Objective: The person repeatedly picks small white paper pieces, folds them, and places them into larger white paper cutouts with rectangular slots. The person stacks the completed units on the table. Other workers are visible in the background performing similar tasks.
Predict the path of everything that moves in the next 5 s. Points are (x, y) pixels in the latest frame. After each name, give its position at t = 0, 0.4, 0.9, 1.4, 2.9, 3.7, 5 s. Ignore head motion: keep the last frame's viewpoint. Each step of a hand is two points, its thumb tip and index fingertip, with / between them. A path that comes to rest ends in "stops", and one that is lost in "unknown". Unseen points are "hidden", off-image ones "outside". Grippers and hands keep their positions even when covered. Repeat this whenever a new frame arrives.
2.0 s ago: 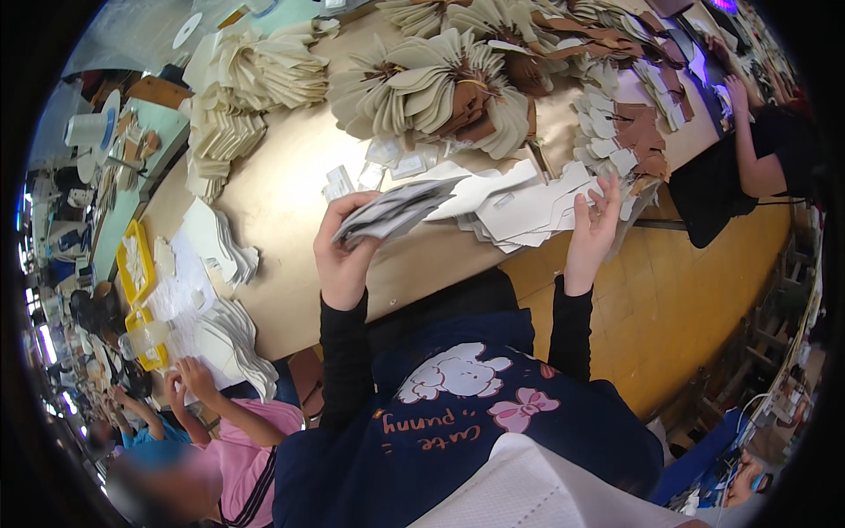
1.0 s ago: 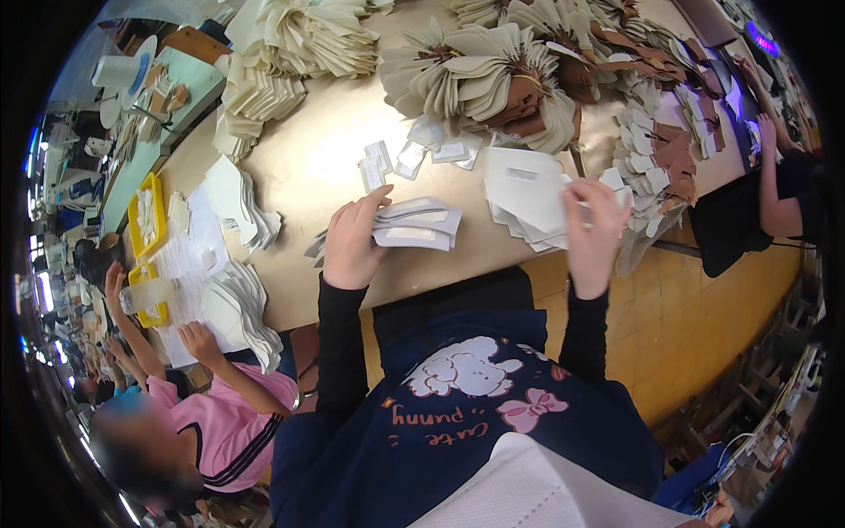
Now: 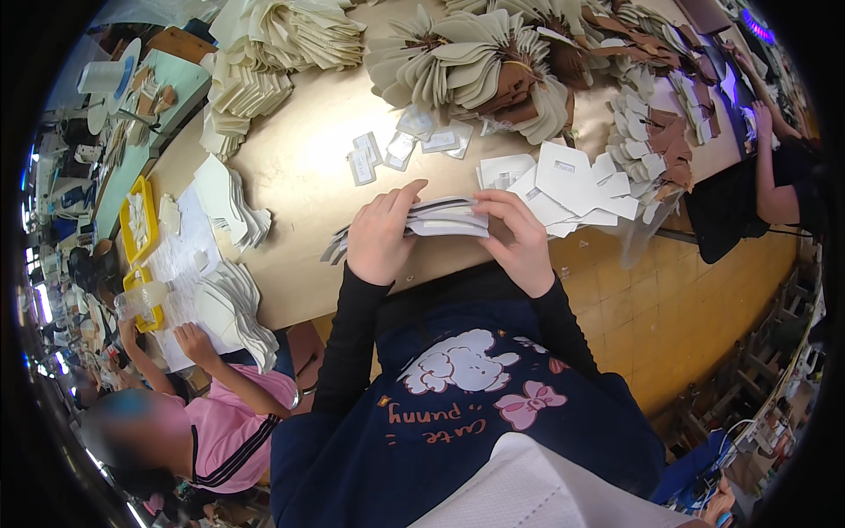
stack of white slotted cutouts: (422, 219) (421, 219) (419, 212) (420, 210) (394, 221) (411, 228) (422, 226)
left hand: (412, 226)/(423, 185) (412, 226)/(422, 182) (407, 231)/(424, 171) (412, 236)/(428, 174) (427, 238)/(431, 188) (360, 229)/(365, 216) (382, 248)/(386, 226)
right hand: (485, 234)/(479, 216) (468, 236)/(482, 179) (450, 218)/(444, 185) (467, 200)/(471, 164) (433, 242)/(432, 191) (454, 234)/(449, 205) (459, 241)/(454, 212)

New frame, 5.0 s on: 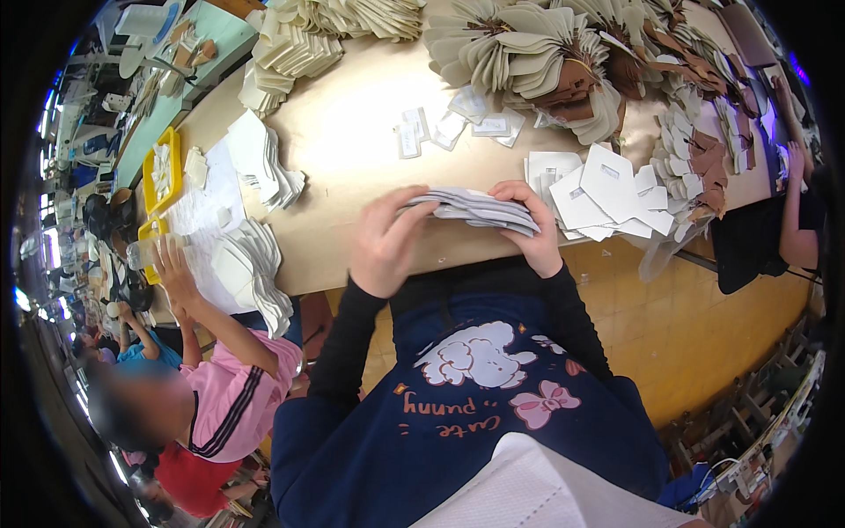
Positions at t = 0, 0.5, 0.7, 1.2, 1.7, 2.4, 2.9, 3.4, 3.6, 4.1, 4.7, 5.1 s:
stack of white slotted cutouts: (462, 209) (460, 211) (464, 212) (457, 211) (468, 214) (456, 180) (471, 195) (481, 204) (483, 210) (503, 214) (472, 206) (446, 204)
left hand: (418, 225)/(427, 203) (429, 221)/(434, 212) (431, 217)/(424, 191) (459, 233)/(484, 193) (449, 234)/(456, 170) (453, 201)/(432, 162) (429, 192)/(478, 177) (451, 187)/(482, 177) (458, 190)/(485, 180) (476, 207)/(494, 194) (488, 244)/(464, 176) (431, 240)/(433, 179)
right hand: (496, 229)/(496, 199) (494, 234)/(495, 205) (495, 233)/(495, 205) (502, 242)/(512, 198) (501, 227)/(522, 188) (487, 225)/(507, 163) (489, 206)/(490, 179) (481, 228)/(515, 165) (469, 236)/(512, 166) (483, 225)/(509, 179) (519, 210)/(518, 169) (469, 234)/(492, 157)

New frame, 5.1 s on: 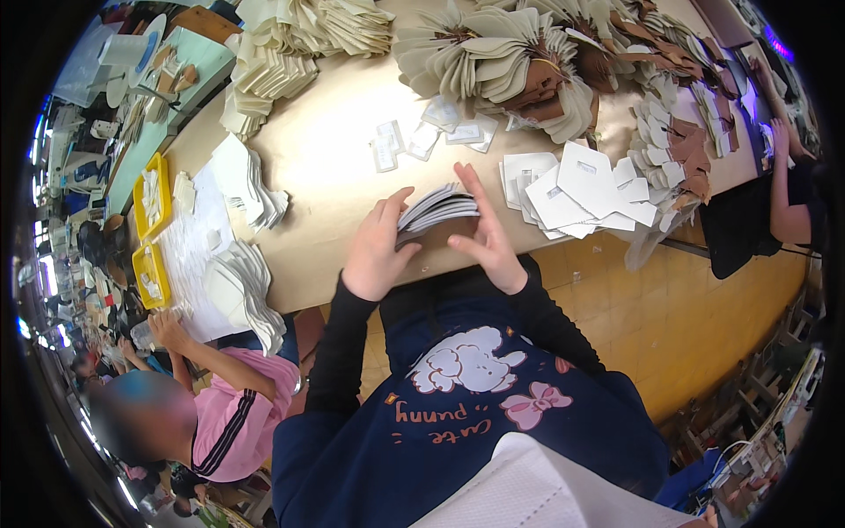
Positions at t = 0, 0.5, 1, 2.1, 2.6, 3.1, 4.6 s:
left hand: (413, 250)/(411, 190) (421, 242)/(409, 187) (420, 241)/(425, 197) (428, 226)/(430, 180) (426, 232)/(436, 190) (433, 235)/(460, 196) (425, 235)/(438, 190)
right hand: (449, 242)/(467, 164) (453, 247)/(449, 169) (448, 244)/(451, 184) (478, 218)/(472, 201) (478, 222)/(472, 211) (479, 225)/(476, 210) (443, 224)/(458, 174)

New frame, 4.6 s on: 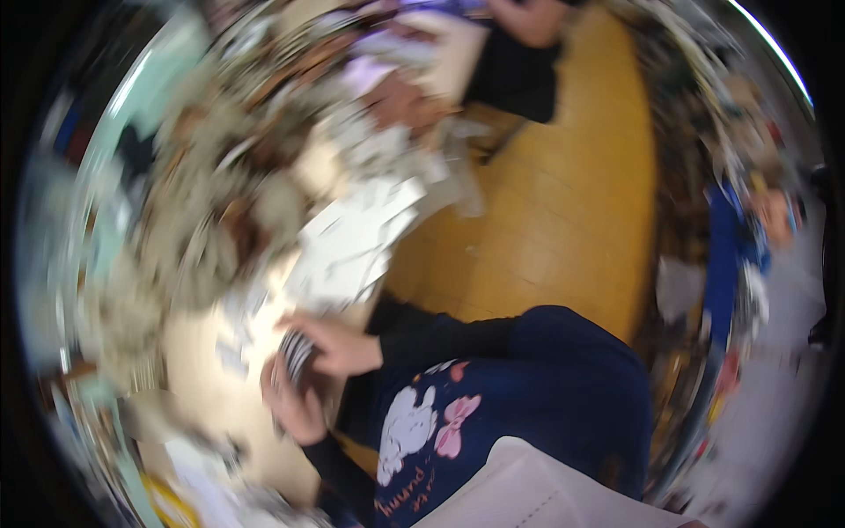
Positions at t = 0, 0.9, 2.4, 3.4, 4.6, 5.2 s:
stack of white slotted cutouts: (294, 359) (279, 369) (268, 402) stops
stack of white slotted cutouts: (350, 244) (350, 244) (350, 244) (336, 276) (312, 302) (309, 335)
left hand: (307, 380)/(277, 350) (289, 377)/(253, 354) (324, 328)/(291, 311) (349, 317)/(308, 301) (327, 308)/(294, 302) (298, 341)/(277, 327)
right hand: (311, 360)/(279, 324) (298, 376)/(272, 338) (365, 221)/(343, 195) (360, 274)/(313, 268) (334, 296)/(310, 279) (322, 313)/(302, 304)

